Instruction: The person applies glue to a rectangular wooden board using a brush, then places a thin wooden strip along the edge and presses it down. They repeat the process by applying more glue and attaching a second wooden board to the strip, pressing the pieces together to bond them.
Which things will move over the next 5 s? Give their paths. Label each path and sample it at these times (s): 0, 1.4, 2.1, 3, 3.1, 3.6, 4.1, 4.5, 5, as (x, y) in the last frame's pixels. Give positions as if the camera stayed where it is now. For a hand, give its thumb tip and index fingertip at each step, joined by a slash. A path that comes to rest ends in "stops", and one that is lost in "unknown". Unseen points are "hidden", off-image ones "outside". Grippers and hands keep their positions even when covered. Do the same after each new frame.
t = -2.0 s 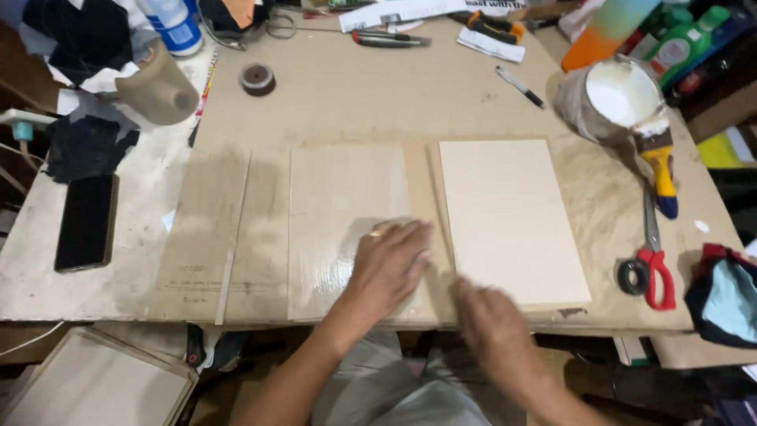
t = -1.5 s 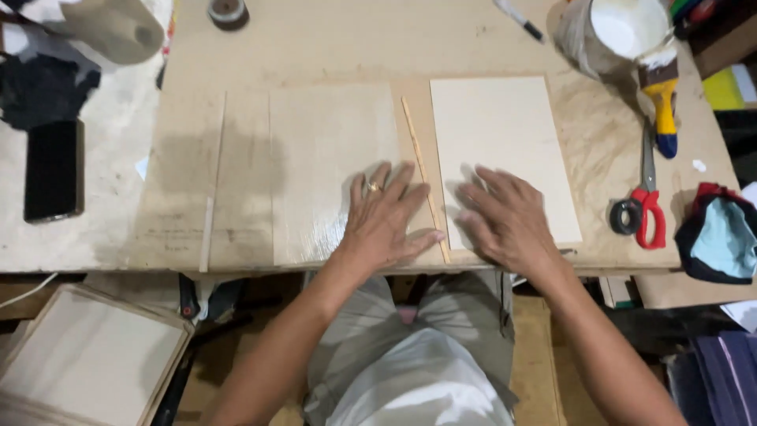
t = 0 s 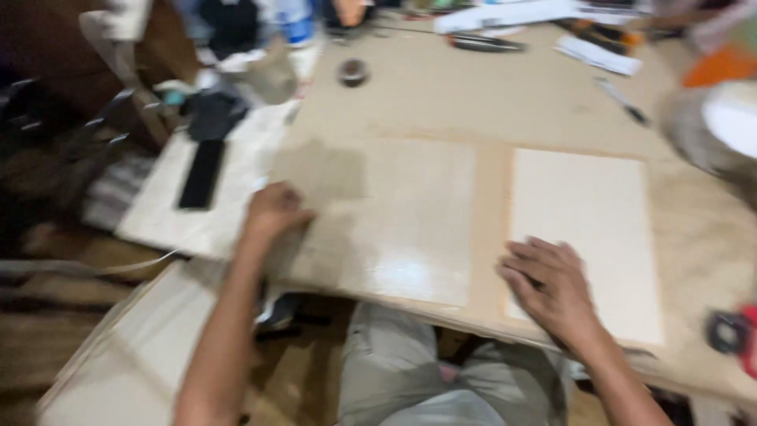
narrow pale flat strip: (277, 220) (510, 213) (510, 211) (506, 218) (504, 220) (505, 220) (505, 221) (509, 211) (520, 207)
left hand: (315, 213)/(299, 198) (502, 242)/(500, 230) (501, 241)/(501, 231) (491, 232)/(505, 208) (496, 253)/(507, 211) (502, 245)/(507, 196) (515, 197)/(510, 177) (513, 182)/(523, 160) (514, 181)/(522, 173)
right hand: (506, 274)/(503, 266) (506, 285)/(505, 273) (506, 285)/(507, 272) (494, 297)/(505, 269) (492, 296)/(503, 269) (492, 294)/(503, 267) (491, 292)/(504, 267) (494, 292)/(502, 271) (506, 282)/(500, 282)

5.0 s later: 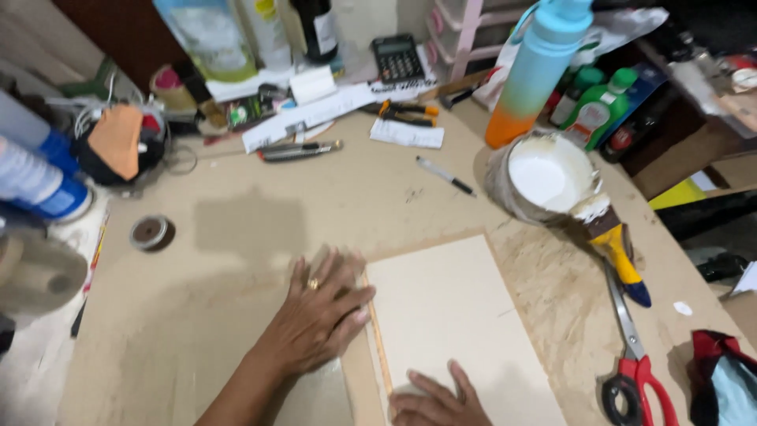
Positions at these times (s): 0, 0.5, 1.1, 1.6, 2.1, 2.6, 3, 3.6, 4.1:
thin orange wooden stick: (382, 359) (382, 359) (382, 359) (382, 359) (382, 359) (382, 359) (382, 359) (392, 366) (399, 358)
left hand: (363, 316)/(372, 295) (364, 293)/(368, 273) (373, 381)/(363, 301) (378, 420)/(365, 304) outside/(368, 301) outside/(369, 302) (378, 402)/(365, 306) outside/(348, 333) outside/(348, 328)
right hand: outside (403, 417)/(390, 406) outside outside/(392, 409) outside/(383, 395) outside outside (367, 281)/(363, 275) (368, 263)/(367, 264)

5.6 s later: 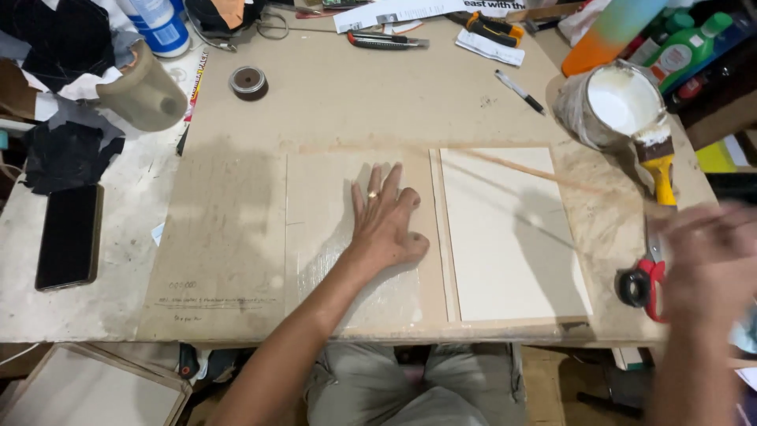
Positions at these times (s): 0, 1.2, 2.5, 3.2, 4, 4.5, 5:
thin orange wooden stick: (562, 181) (431, 244) (436, 239) stops
rectangular cream board with one glued face: (351, 237) (351, 237) (314, 225) (306, 144) (351, 256) (362, 239) (371, 232)
left hand: (414, 243)/(414, 212) (436, 308)/(433, 260) (245, 204)/(239, 190) (137, 216)/(213, 206) (290, 254)/(276, 228) (319, 245)/(289, 217) (327, 240)/(300, 213)
right hand: (687, 218)/(675, 215) (479, 286)/(484, 268) (456, 260)/(445, 244) (441, 213)/(434, 210) (436, 284)/(432, 259) (440, 284)/(436, 279) (440, 284)/(437, 279)

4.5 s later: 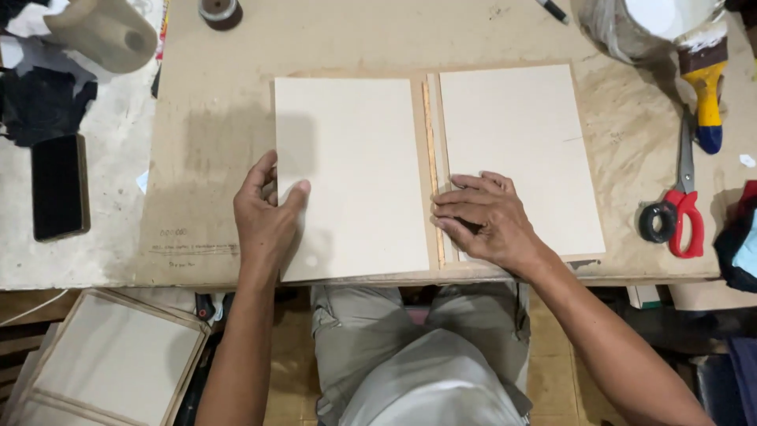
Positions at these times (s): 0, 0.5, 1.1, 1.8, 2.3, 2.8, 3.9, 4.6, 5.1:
left hand: (305, 183)/(272, 155) (315, 179)/(285, 150) (317, 178)/(287, 149) (320, 176)/(287, 148) (317, 175)/(288, 147) (319, 175)/(288, 148) (324, 188)/(296, 162) (301, 245)/(290, 152) (303, 244)/(292, 159)
right hand: (438, 221)/(434, 216) (438, 221)/(435, 216) (437, 221)/(436, 217) (437, 161)/(428, 151) (427, 134)/(420, 117) (427, 132)/(423, 129) (438, 253)/(432, 186) (294, 132)/(295, 102) (345, 268)/(330, 226)

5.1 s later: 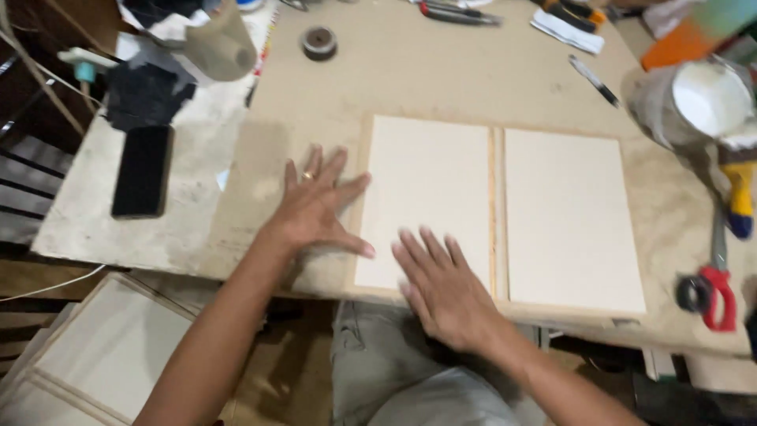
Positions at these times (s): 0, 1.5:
left hand: (368, 265)/(366, 185) (511, 294)/(486, 202)
right hand: (405, 294)/(393, 252) (494, 130)/(499, 137)

